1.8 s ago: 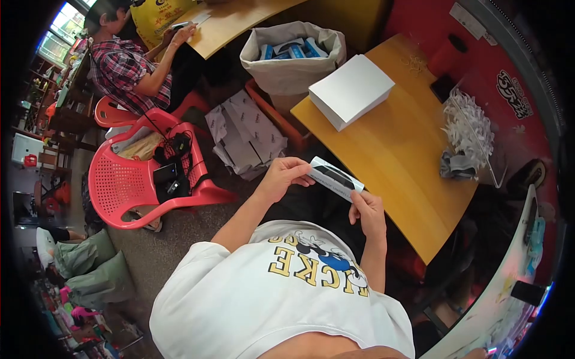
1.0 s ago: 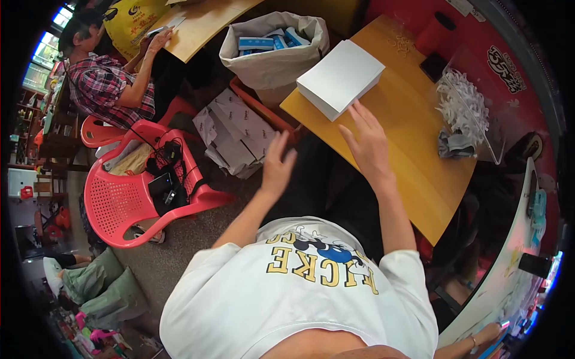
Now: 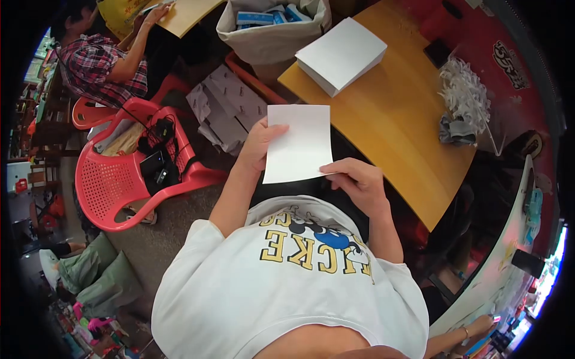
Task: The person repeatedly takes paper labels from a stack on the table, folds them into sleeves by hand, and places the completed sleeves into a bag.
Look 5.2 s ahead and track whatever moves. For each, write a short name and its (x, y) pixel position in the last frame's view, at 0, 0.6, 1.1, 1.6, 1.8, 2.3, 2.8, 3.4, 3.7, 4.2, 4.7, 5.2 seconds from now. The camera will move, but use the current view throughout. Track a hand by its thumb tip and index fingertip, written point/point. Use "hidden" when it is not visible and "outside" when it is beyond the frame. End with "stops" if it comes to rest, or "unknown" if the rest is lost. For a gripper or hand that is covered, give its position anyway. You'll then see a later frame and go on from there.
printed paper umbrella sleeve: (298, 143) (337, 154) (342, 144) (341, 144) (341, 147) (337, 147) (330, 150) (324, 152) (320, 149) (321, 147) (321, 136) (316, 131)
left hand: (287, 126)/(298, 117) (316, 161)/(337, 156) (317, 155)/(326, 152) (324, 157)/(330, 148) (324, 157)/(331, 150) (321, 155)/(329, 149) (320, 159)/(327, 153) (313, 153)/(322, 152) (311, 153)/(319, 150) (313, 158)/(319, 152) (317, 149)/(322, 139) (315, 144)/(317, 140)
right hand: (333, 174)/(326, 168) (357, 147)/(354, 143) (367, 148)/(371, 141) (362, 145)/(365, 135) (363, 148)/(363, 141) (361, 149)/(365, 149) (354, 148)/(360, 149) (348, 153)/(354, 154) (352, 155)/(356, 147) (348, 160)/(351, 159) (350, 150)/(351, 147) (345, 144)/(344, 139)

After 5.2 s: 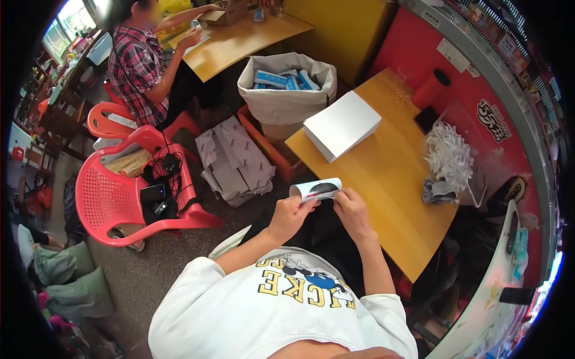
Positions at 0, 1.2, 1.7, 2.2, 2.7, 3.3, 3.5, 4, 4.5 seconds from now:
printed paper umbrella sleeve: (315, 190) (323, 194) (326, 203) (323, 204) (319, 201) (318, 199) (318, 203) (325, 195) (325, 199)
white adhesive backing strip: hidden hidden hidden hidden (331, 211) (372, 211) (472, 139) hidden hidden
left hand: (313, 202)/(315, 198) (318, 208)/(320, 197) (315, 217)/(320, 207) (313, 217)/(317, 206) (305, 214)/(310, 205) (309, 213)/(313, 204) (304, 207)/(312, 203) (312, 193)/(319, 193) (314, 198)/(321, 196)
right hand: (338, 203)/(338, 199) (348, 203)/(348, 202) (343, 212)/(343, 214) (343, 210)/(341, 210) (338, 216)/(337, 219) (397, 228)/(399, 224) (474, 154)/(470, 151) (364, 208)/(368, 201) (348, 207)/(353, 207)

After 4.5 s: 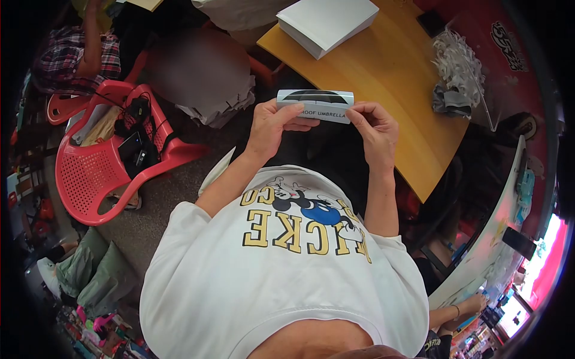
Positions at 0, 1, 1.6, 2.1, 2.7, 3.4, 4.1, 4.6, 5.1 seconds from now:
printed paper umbrella sleeve: (315, 105) (314, 109) (310, 111) (308, 106) outside hidden hidden hidden hidden
printed paper umbrella sleeve: (328, 18) (328, 18) (328, 18) (328, 18) (328, 18) (327, 14) (310, 125) (317, 118) (316, 115)
left hand: (299, 105)/(309, 102) (316, 116)/(310, 109) (281, 108)/(286, 110) (273, 98)/(273, 100) (267, 91)/(256, 76) (292, 131)/(281, 102) (290, 123)/(302, 106) (293, 124)/(320, 108) (302, 129)/(309, 126)
right hand: (347, 113)/(354, 113) (328, 115)/(327, 110) (337, 113)/(327, 117) (341, 124)/(328, 126) (348, 115)/(344, 106) (328, 48)/(329, 40) (351, 132)/(348, 128) (353, 118)/(349, 115) (354, 121)/(354, 119)

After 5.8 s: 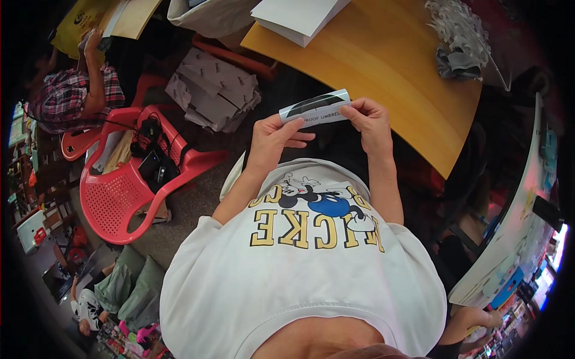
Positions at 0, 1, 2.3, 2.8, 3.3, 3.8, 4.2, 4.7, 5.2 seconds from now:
printed paper umbrella sleeve: (315, 109) (309, 112) (304, 113) (300, 115) (296, 108) (321, 99) (319, 99) (315, 101) (308, 99)
left hand: (300, 120)/(305, 113) (296, 120)/(304, 115) (293, 121)/(302, 116) (287, 120)/(299, 117) (286, 119)/(296, 113) (299, 115)/(306, 109) (297, 116)/(304, 107) stops
right hand: (342, 108)/(344, 108) (338, 108)/(341, 110) (334, 106)/(335, 108) (329, 106)/(327, 107) (331, 107)/(333, 97) (348, 115)/(349, 111) (345, 111)/(348, 111) (342, 112)/(347, 110) (337, 109)/(339, 108)

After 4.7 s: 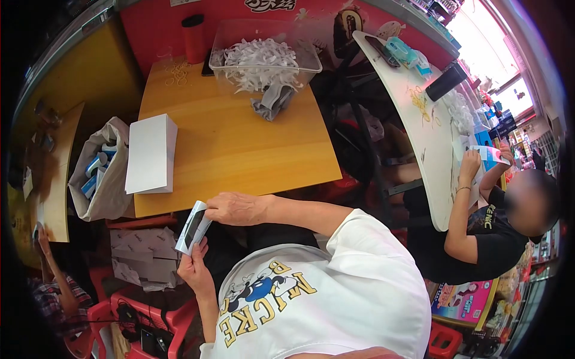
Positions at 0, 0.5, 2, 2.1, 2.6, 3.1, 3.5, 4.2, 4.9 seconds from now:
printed paper umbrella sleeve: (193, 227) (192, 228) (191, 232) (192, 231) (194, 231) (197, 233) (202, 236) stops
left hand: (195, 245)/(195, 236) (196, 246)/(194, 237) (196, 250)/(190, 243) (198, 249)/(191, 243) (201, 247)/(196, 243) (200, 251)/(194, 245) (204, 256)/(197, 253) (203, 254)/(197, 248) (203, 251)/(201, 243)
right hand: (216, 218)/(218, 215) (214, 218)/(215, 216) (217, 223)/(214, 217) (216, 220)/(213, 216) (218, 218)/(215, 217) (219, 214)/(219, 213) (222, 223)/(225, 223) (223, 223)/(222, 217) (231, 127)/(227, 125)

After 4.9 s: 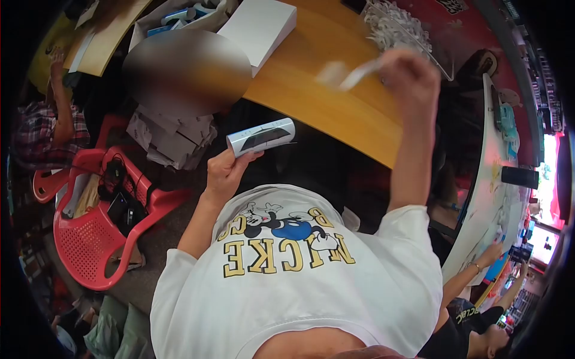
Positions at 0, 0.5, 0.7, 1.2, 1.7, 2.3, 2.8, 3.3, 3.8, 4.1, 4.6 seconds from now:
printed paper umbrella sleeve: (261, 137) (254, 124) (258, 123) (262, 125) (262, 128) (256, 127) (258, 123) (265, 129) (268, 136) stops
left hand: (252, 154)/(255, 145) (232, 128)/(245, 125) (234, 126)/(248, 122) (244, 135)/(254, 128) (261, 136)/(258, 127) (251, 132)/(251, 127) (246, 133)/(236, 119) (253, 143)/(243, 115) (255, 152)/(251, 124) (255, 153)/(251, 123) (250, 153)/(234, 120)
right hand: (387, 64)/(384, 59) (317, 102)/(316, 95) (294, 126)/(296, 120) (294, 122)/(298, 120) (294, 121)/(296, 123) (286, 120)/(288, 118) (286, 125)/(289, 121) (297, 124)/(299, 120) (294, 131)/(297, 129) (293, 131)/(297, 126) (281, 136)/(282, 136)

